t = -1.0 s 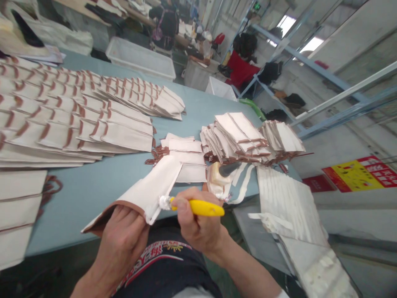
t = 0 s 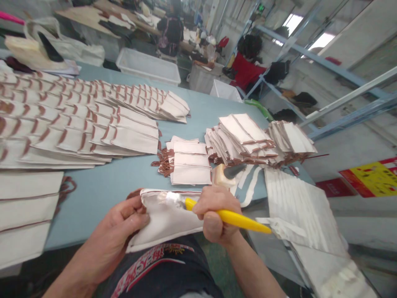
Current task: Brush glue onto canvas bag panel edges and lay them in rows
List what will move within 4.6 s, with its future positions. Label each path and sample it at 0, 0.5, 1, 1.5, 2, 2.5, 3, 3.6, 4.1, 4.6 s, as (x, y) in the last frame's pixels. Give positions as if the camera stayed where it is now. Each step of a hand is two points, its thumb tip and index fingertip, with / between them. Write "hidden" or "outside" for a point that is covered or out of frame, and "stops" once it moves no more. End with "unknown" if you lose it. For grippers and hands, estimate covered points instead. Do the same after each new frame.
yellow-handled glue brush: (210, 212) (173, 203) (178, 186) (179, 191) (187, 168) (173, 264) (190, 208) (207, 210) (184, 204) (190, 170)
canvas bag panel with brown trim: (166, 220) (156, 219) (159, 218) (159, 224) (163, 207) (153, 215) (153, 216) (162, 223) (159, 219) (166, 204)
left hand: (156, 227)/(163, 203) (155, 222)/(160, 202) (153, 227)/(154, 209) (153, 236)/(155, 214) (149, 234)/(156, 231) (147, 228)/(151, 231) (145, 212)/(150, 207) (150, 208)/(155, 206) (152, 206)/(153, 206) (153, 210)/(159, 208)
right hand: (200, 211)/(188, 215) (157, 201)/(149, 206) (181, 186)/(165, 189) (168, 192)/(159, 183) (182, 163)/(173, 162) (166, 254)/(154, 262) (191, 203)/(174, 215) (191, 211)/(175, 212) (177, 204)/(166, 209) (183, 168)/(175, 167)

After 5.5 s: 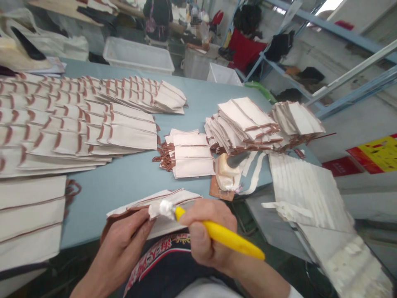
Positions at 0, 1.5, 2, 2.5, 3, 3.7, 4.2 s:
yellow-handled glue brush: (202, 226) (183, 178) (194, 179) (185, 161) (205, 173) (196, 197) (181, 188)
canvas bag panel with brown trim: (155, 211) (171, 215) (170, 217) (168, 202) (160, 208) (148, 198) (154, 193)
left hand: (156, 220)/(165, 215) (159, 212)/(158, 198) (151, 203)/(154, 195) (139, 208)/(148, 202) (158, 218)/(161, 226) (151, 213)/(154, 226) (154, 202)/(159, 201)
right hand: (180, 224)/(170, 230) (171, 178)/(165, 184) (184, 177)/(174, 179) (180, 159)/(173, 161) (194, 168)/(185, 171) (186, 198)/(172, 205) (179, 173)/(171, 190)

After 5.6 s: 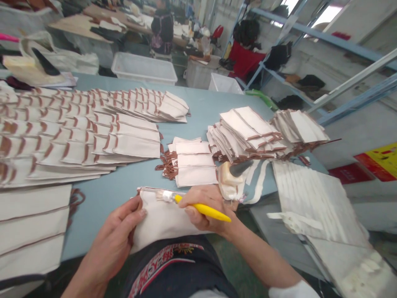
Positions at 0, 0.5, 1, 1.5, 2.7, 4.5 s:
yellow-handled glue brush: (191, 205) (211, 208) (184, 239) (195, 221) (213, 180) (240, 200)
canvas bag panel with brown trim: (164, 219) (163, 209) (149, 199) (150, 203) (50, 217) outside
left hand: (156, 215)/(155, 200) (151, 216)/(155, 221) (143, 230)/(151, 242) (144, 224)/(148, 239) (58, 230)/(79, 218) (174, 185)/(170, 180)
right hand: (180, 206)/(173, 209) (196, 206)/(187, 213) (170, 232)/(165, 242) (187, 220)/(177, 228) (204, 175)/(201, 180) (246, 190)/(234, 199)

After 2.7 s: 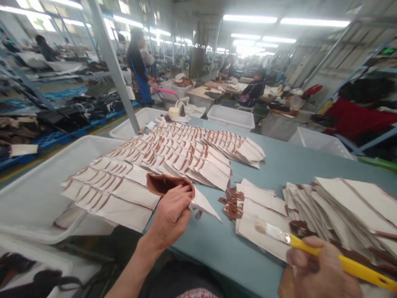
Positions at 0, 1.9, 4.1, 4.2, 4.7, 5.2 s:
yellow-handled glue brush: (319, 252) outside outside outside (293, 249) (265, 240)
canvas bag panel with brown trim: (186, 196) (169, 192) stops
canvas bag panel with brown trim: (264, 217) (264, 217) (225, 235) (230, 240) (246, 260) hidden
left hand: (184, 206)/(193, 206) (237, 224)/(233, 215) (240, 222)/(234, 221) (239, 220)/(232, 221) (241, 274)/(226, 275) unknown
right hand: (309, 239)/(296, 242) outside outside outside (288, 245)/(275, 233) (264, 240)/(253, 227)

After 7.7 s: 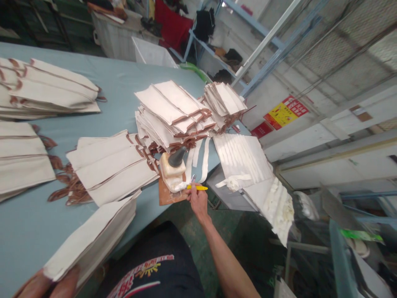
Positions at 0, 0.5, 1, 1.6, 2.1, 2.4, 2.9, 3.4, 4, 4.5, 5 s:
yellow-handled glue brush: (194, 187) (185, 196) (192, 198) (66, 296) outside outside outside (93, 280) (89, 273) (89, 249) hidden
canvas bag panel with brown trim: hidden hidden (86, 253) outside outside outside outside outside (29, 290) outside hidden
right hand: (192, 183)/(187, 187) (184, 198)/(179, 196) (189, 198)/(183, 197) (53, 274)/(77, 279) outside outside outside (72, 252)/(101, 261) (66, 266)/(92, 275) (87, 226)/(91, 243) unknown

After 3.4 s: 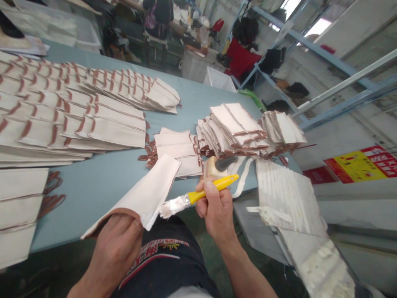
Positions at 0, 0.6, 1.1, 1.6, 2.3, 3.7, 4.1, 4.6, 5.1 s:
yellow-handled glue brush: (198, 195) (198, 190) (199, 179) (189, 203) (184, 223) (178, 209) (167, 237) (158, 239) (165, 215)
canvas bag panel with brown trim: (141, 196) (145, 194) (149, 201) (143, 232) (136, 235) (125, 227) (117, 217) (120, 226) (127, 236)
left hand: (133, 223)/(145, 230) (138, 218)/(151, 220) (142, 198)/(143, 195) (129, 240)/(123, 222) (124, 233)/(122, 218) (118, 233)/(122, 232) (114, 242)/(117, 243) (113, 238)/(122, 234) (117, 214)/(116, 206)
right hand: (200, 173)/(196, 192) (197, 178)/(193, 195) (207, 165)/(195, 178) (188, 203)/(169, 205) (172, 222)/(157, 219) (182, 191)/(170, 205) (171, 214)/(159, 232) (165, 219)/(153, 235) (163, 210)/(150, 214)

